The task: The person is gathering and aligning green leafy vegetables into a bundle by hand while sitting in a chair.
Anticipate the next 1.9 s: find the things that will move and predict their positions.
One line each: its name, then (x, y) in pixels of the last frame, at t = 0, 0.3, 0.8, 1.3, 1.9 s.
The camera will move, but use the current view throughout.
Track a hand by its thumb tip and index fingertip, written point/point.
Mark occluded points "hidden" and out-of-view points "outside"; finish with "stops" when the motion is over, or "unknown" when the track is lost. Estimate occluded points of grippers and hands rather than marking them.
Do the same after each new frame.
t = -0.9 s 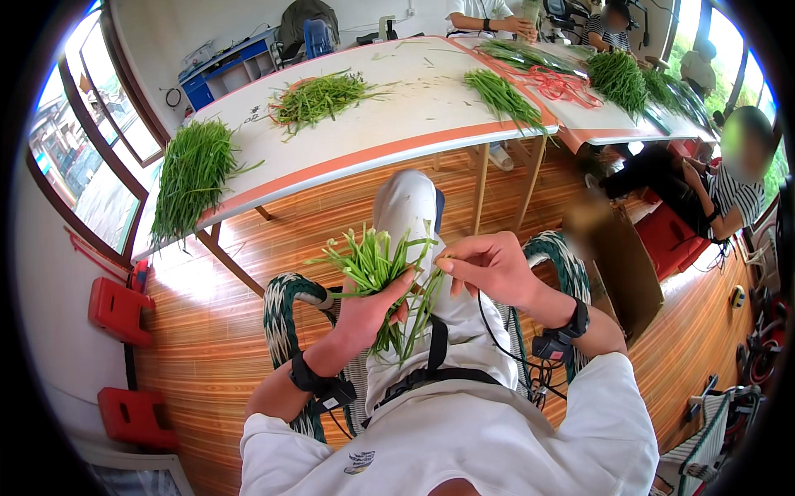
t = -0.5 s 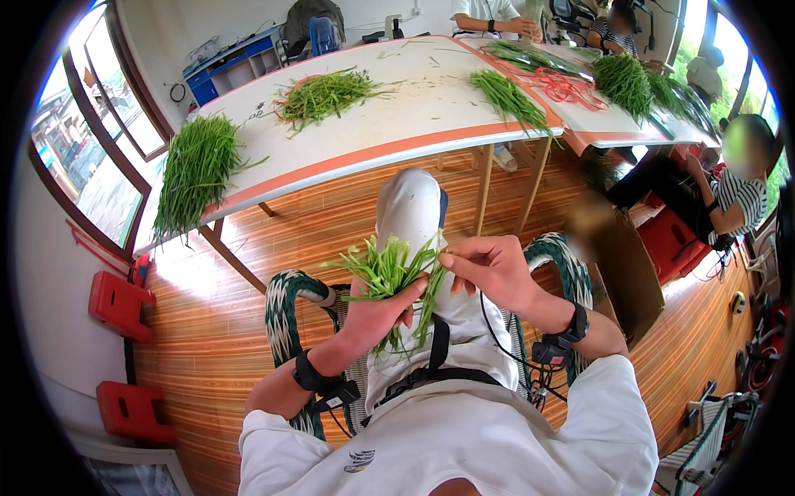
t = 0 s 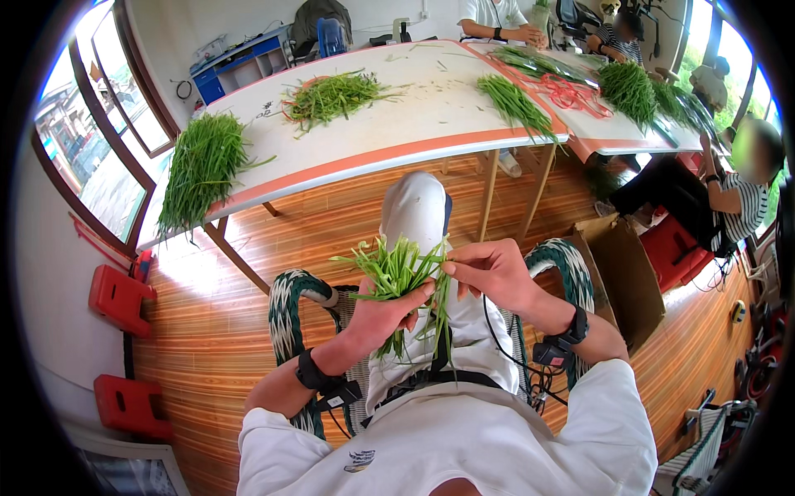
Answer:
thick bunch of green chives: (397, 283) (397, 280) (394, 278) (398, 277) (379, 262)
few green chive stalks: (441, 304) (442, 300) (440, 296) (437, 299) (550, 193)
left hand: (431, 286)/(430, 285) (431, 287)/(434, 283) (426, 279)/(430, 281) (429, 285)/(430, 284) (407, 262)/(416, 266)
right hand: (448, 268)/(441, 266) (452, 268)/(448, 266) (458, 260)/(456, 260) (460, 259)/(457, 259) (601, 155)/(590, 150)

